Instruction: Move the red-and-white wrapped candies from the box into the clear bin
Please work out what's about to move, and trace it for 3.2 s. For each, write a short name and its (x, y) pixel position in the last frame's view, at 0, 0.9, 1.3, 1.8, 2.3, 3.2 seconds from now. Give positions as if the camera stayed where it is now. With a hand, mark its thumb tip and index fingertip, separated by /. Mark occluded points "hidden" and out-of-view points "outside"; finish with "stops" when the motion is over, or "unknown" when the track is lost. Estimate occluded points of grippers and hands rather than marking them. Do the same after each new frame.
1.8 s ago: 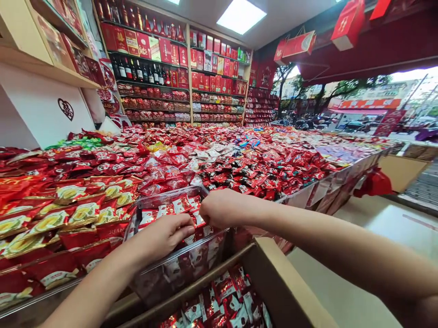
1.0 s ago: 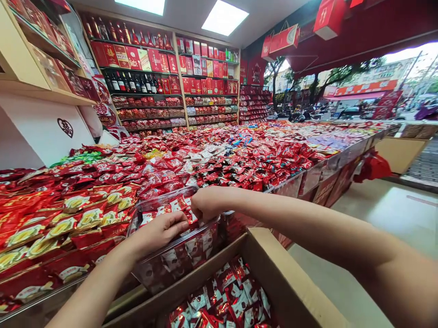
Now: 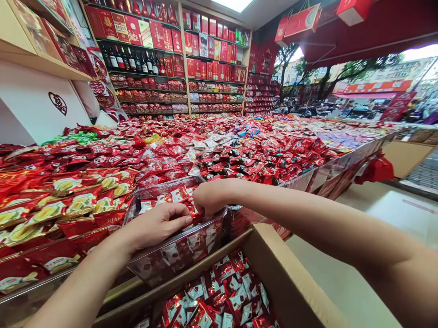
left hand: (192, 219)/(189, 229) (196, 220)/(193, 229) (193, 217)/(183, 233) (145, 213)/(158, 205) outside (167, 314)/(170, 326)
right hand: (209, 216)/(206, 214) (210, 217)/(205, 214) (210, 214)/(205, 211) outside outside (189, 323)/(197, 319)

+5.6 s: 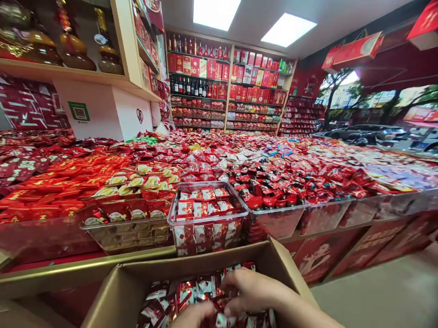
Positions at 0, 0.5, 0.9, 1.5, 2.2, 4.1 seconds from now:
red-and-white wrapped candy: hidden (215, 276) (206, 277) (208, 270) hidden hidden
right hand: (231, 313)/(227, 297) (222, 271)/(223, 286) (223, 267)/(214, 258) (217, 278)/(220, 263) (218, 199)/(219, 199) outside/(217, 310)

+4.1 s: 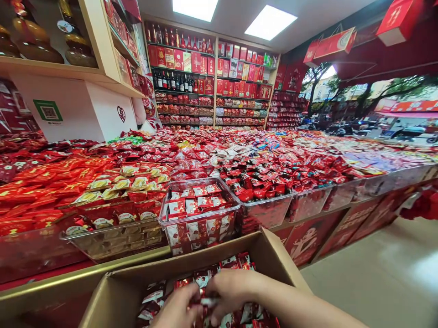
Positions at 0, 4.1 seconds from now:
left hand: (201, 310)/(200, 311) (205, 310)/(211, 284)
right hand: (214, 324)/(214, 305) (202, 293)/(204, 287)

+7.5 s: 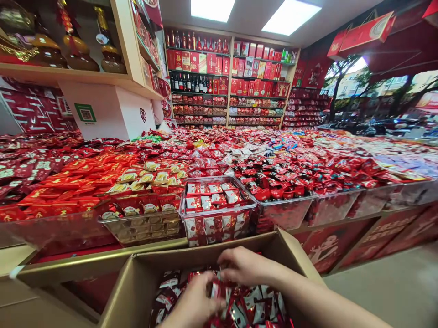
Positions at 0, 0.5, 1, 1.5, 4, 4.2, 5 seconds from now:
red-and-white wrapped candy: (218, 290) (215, 259) (204, 255) (204, 229) hidden hidden hidden
left hand: (226, 287)/(224, 281) (212, 261)/(212, 248) (205, 253)/(203, 238) (188, 245)/(191, 232) (166, 265)/(166, 256) (169, 266)/(168, 255) (197, 271)/(206, 253)
right hand: (224, 275)/(217, 267) (220, 244)/(222, 254) (223, 251)/(217, 250) (217, 228)/(224, 228) (228, 296)/(230, 298) (228, 284)/(224, 282) (206, 278)/(204, 271)

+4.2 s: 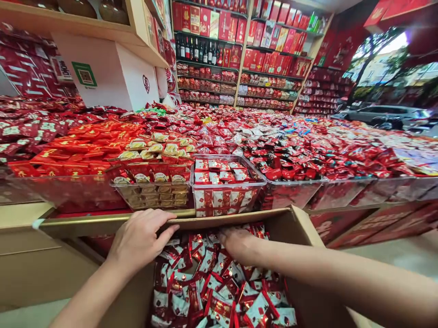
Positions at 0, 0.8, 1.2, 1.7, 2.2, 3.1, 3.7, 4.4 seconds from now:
red-and-white wrapped candy: hidden hidden (218, 206) (208, 212) (218, 183) hidden hidden hidden
left hand: (176, 228)/(175, 220) (205, 233)/(215, 219) (208, 190)/(207, 194) (203, 203)/(199, 188) (191, 197)/(189, 185) (198, 212)/(201, 208) (203, 209)/(203, 203) (209, 218)/(213, 218)
right hand: (228, 249)/(224, 247) (214, 240)/(212, 234) (222, 212)/(222, 220) (227, 227)/(218, 219) (232, 191)/(230, 193) (230, 161)/(225, 163) (230, 263)/(231, 260) (226, 216)/(222, 227)

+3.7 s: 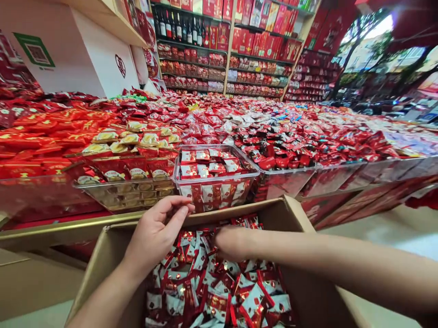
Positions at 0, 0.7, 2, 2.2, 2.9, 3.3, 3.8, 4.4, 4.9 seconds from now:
left hand: (188, 210)/(190, 203) (196, 220)/(201, 219) (183, 214)/(186, 213) (185, 219)/(189, 220) (187, 220)/(189, 220) (193, 218)/(194, 216) (189, 211)/(190, 203) (191, 211)/(186, 210) (192, 213)/(176, 225)
right hand: (223, 262)/(225, 258) (214, 217)/(212, 229) (226, 146)/(222, 148) (225, 149)/(223, 152) (217, 156)/(213, 158) (228, 246)/(223, 243) (212, 241)/(211, 241) (203, 214)/(205, 222) (205, 225)/(202, 207)

